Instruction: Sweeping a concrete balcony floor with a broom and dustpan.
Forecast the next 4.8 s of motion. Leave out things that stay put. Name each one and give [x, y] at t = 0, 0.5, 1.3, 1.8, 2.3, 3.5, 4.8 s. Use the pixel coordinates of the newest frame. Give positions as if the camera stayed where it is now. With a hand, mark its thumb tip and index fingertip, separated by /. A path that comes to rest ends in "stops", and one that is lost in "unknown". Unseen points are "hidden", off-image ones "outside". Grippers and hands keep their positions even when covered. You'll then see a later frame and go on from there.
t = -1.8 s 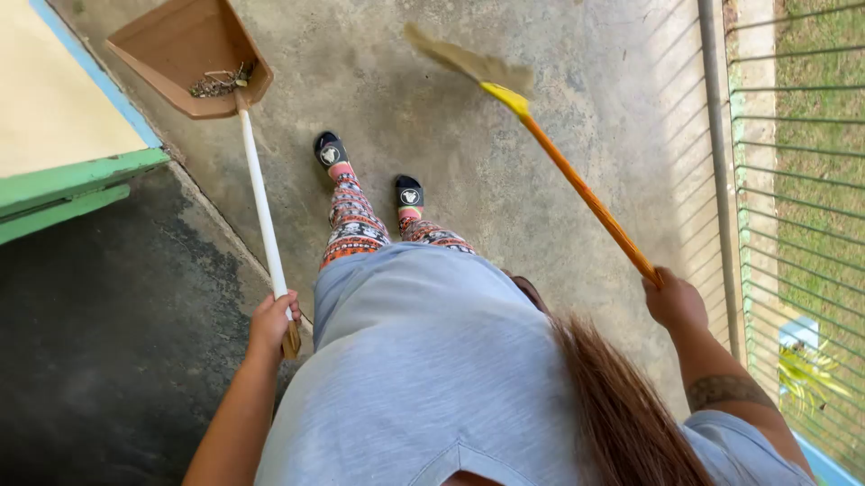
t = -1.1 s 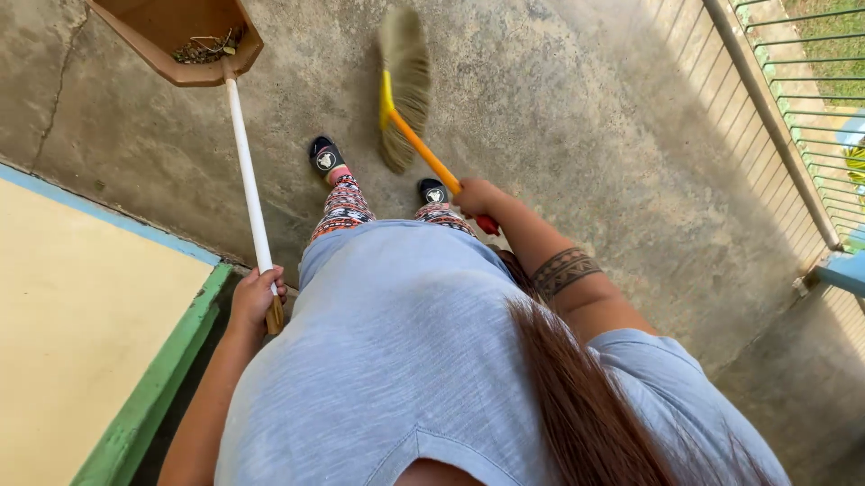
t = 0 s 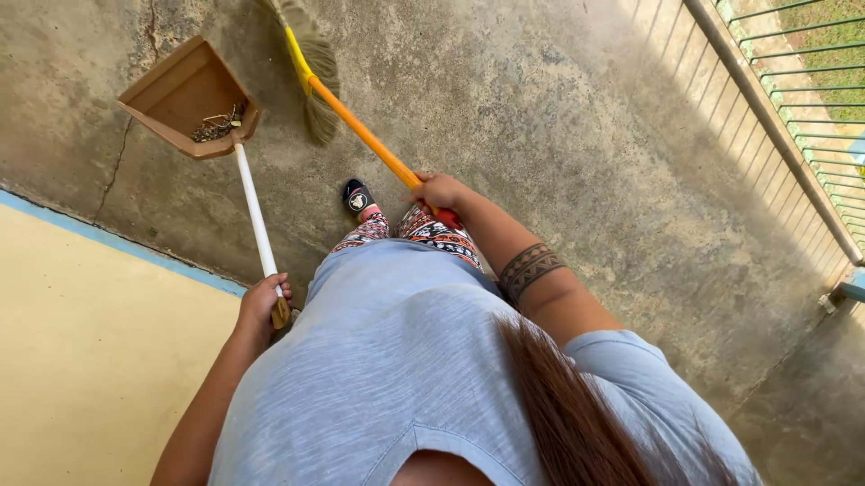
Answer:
brown dustpan with long white handle: [227, 131] [297, 86] outside outside [352, 6] outside outside
grass broom with orange handle: [316, 84] [669, 109] outside [731, 150] outside outside outside
left hand: [283, 274]/[285, 280] [325, 219]/[325, 224] [401, 138]/[402, 143] [387, 154]/[387, 162] [372, 191]/[374, 200] [257, 57]/[258, 64] outside
right hand: [407, 198]/[411, 176] [628, 222]/[639, 210] [632, 115]/[629, 84] [676, 174]/[675, 175] [589, 22]/[590, 24] outside outside

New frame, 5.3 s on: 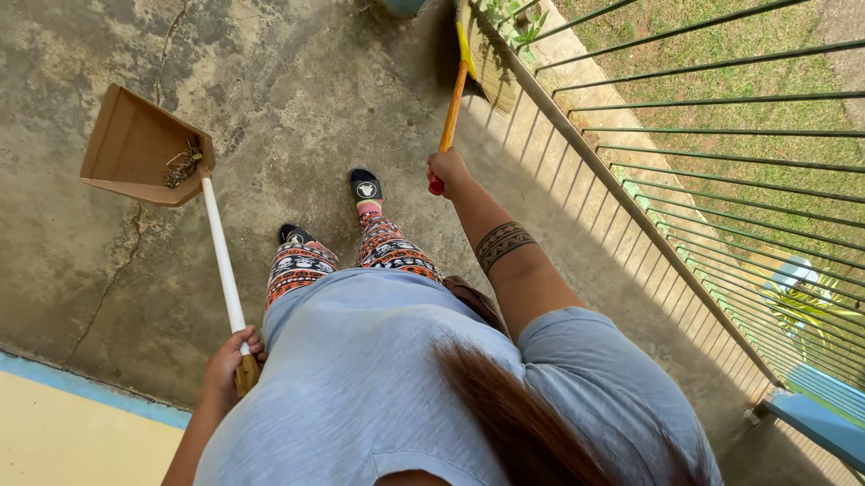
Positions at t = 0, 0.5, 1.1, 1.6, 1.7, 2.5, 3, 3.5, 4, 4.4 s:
brown dustpan with long white handle: [196, 166] [189, 139] [158, 152] [126, 168] [122, 167] [110, 177] [73, 195] [40, 219] [34, 187] [18, 149]
grass broom with orange handle: [462, 73] [482, 92] [472, 132] [395, 113] [398, 121] [267, 102] [346, 185] [83, 71] [297, 93] outside
left hand: [249, 328]/[248, 340] [237, 310]/[236, 321] [206, 320]/[207, 325] [183, 328]/[179, 340] [181, 330]/[178, 339] [176, 332]/[173, 343] [168, 337]/[170, 341] [156, 345]/[158, 349] [160, 316]/[164, 321] [162, 293]/[165, 298]
right hand: [429, 158]/[435, 156] [497, 213]/[506, 193] [516, 265]/[528, 235] [427, 224]/[437, 199] [461, 251]/[472, 222] [376, 229]/[385, 200] [387, 254]/[394, 257] [284, 187]/[280, 161] [365, 179]/[369, 183] [217, 77]/[222, 78]

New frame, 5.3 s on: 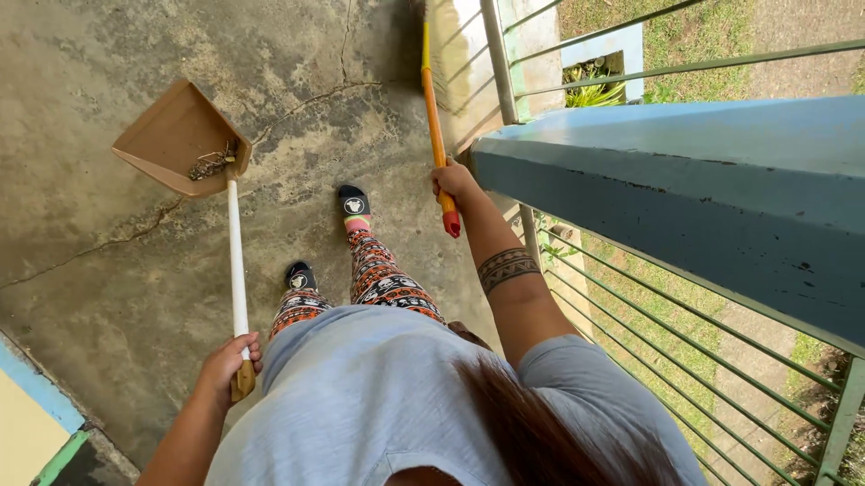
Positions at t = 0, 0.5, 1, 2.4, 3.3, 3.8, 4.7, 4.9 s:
brown dustpan with long white handle: [226, 166] [220, 134] [125, 159] [94, 434] outside outside outside outside
grass broom with orange handle: [427, 76] [465, 118] outside [220, 375] [191, 436] outside outside outside
left hand: [254, 333]/[257, 336] [265, 319]/[270, 320] [251, 339]/[256, 338] [241, 468]/[244, 461] [225, 483]/[233, 481] [161, 447]/[173, 443] [90, 463]/[106, 457] [66, 473]/[81, 469]
right hand: [433, 177]/[436, 159] [448, 200]/[456, 198] [353, 154]/[352, 120] [336, 341]/[314, 321] [260, 368]/[251, 363] [92, 212]/[87, 193] [26, 115]/[27, 97] outside

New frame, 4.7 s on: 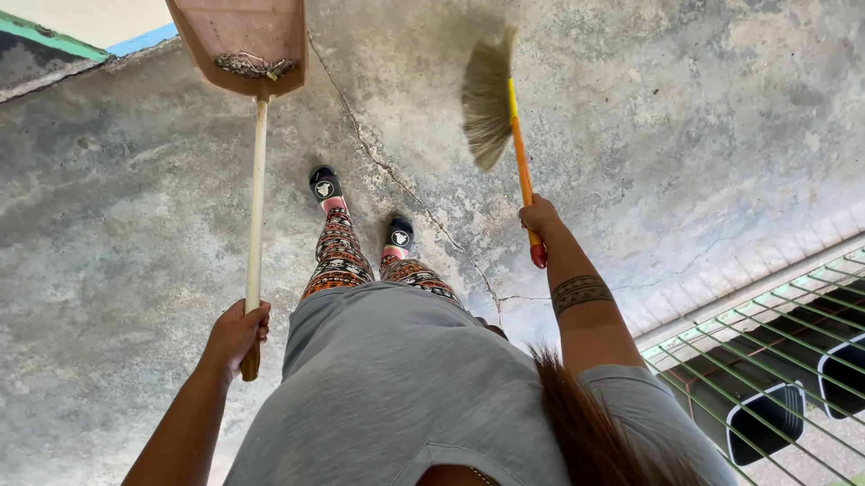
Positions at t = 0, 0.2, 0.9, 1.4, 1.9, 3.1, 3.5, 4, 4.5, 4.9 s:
brown dustpan with long white handle: [259, 81] [267, 45] outside outside outside outside outside outside outside outside
grass broom with orange handle: [516, 124] [496, 88] [395, 72] [223, 82] [306, 47] outside [387, 28] outside [473, 3] outside
left hand: [269, 304]/[271, 312] [255, 284]/[255, 291] [178, 129]/[173, 136] [205, 127]/[201, 133] [193, 122]/[189, 128] [281, 53]/[279, 61] [342, 22]/[333, 31] outside outside outside
right hand: [517, 215]/[521, 203] [489, 228]/[511, 199] [404, 167]/[410, 156] [318, 210]/[321, 181] [329, 151]/[337, 136] [436, 119]/[466, 100] [434, 142]/[424, 121] [545, 109]/[569, 95] [476, 87]/[472, 81] [508, 43]/[527, 33]

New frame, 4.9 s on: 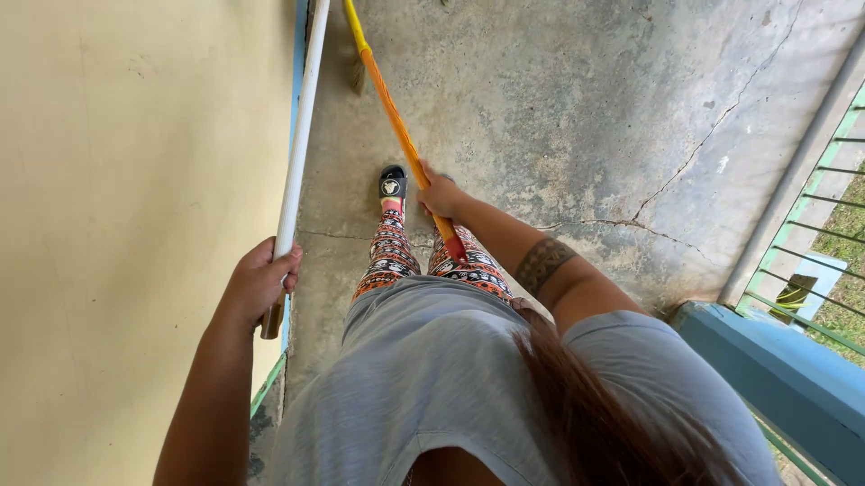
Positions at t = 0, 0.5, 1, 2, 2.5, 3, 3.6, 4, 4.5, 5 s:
brown dustpan with long white handle: [314, 54] [288, 6] [311, 51] [363, 107] [381, 123] [395, 116] [377, 10] [388, 5] [457, 64] [470, 89]
grass broom with orange handle: [368, 57] [446, 85] [532, 194] [553, 129] [609, 365] [608, 179] [498, 97] [524, 129] [633, 186] [665, 377]
left hand: [298, 249]/[299, 256] [243, 235]/[241, 245] [261, 216]/[256, 222] [292, 199]/[280, 205] [307, 200]/[299, 204] [356, 212]/[351, 222] [381, 180]/[376, 191] [401, 173]/[402, 185] [411, 175]/[406, 183] [416, 170]/[410, 174]
right hand: [420, 198]/[422, 160] [474, 171]/[479, 146] [560, 400]/[569, 399] [558, 280]/[561, 294] [606, 436]/[601, 447] [638, 253]/[640, 259] [596, 253]/[601, 266] [554, 196]/[557, 206] [658, 376]/[668, 381] [602, 406]/[604, 419]

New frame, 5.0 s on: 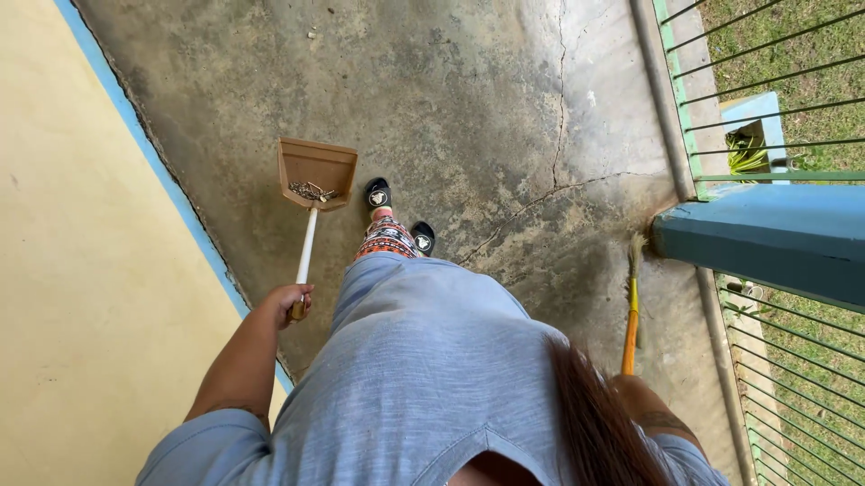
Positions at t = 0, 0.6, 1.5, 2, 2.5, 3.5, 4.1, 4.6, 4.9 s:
brown dustpan with long white handle: [314, 200] [315, 157] [345, 84] [354, 89] [407, 87] [439, 57] [398, 88] [343, 93] [341, 90]
grass broom with orange handle: [632, 315] [459, 96] [476, 78] [639, 91] [662, 220] outside [514, 10] outside [536, 75]
left hand: [313, 285]/[310, 291] [282, 249]/[275, 256] [324, 189]/[320, 196] [355, 178]/[351, 183] [373, 184]/[368, 190] [391, 144]/[388, 149] [352, 170]/[349, 174] [315, 171]/[312, 174] [316, 167]/[310, 172]
right hand: [598, 374]/[605, 385] [501, 213]/[500, 215] [500, 141]/[508, 145] [645, 217]/[646, 207] [633, 229]/[635, 229] [666, 125]/[668, 111] [496, 99]/[504, 97] [577, 154]/[588, 132] [519, 136]/[524, 140]

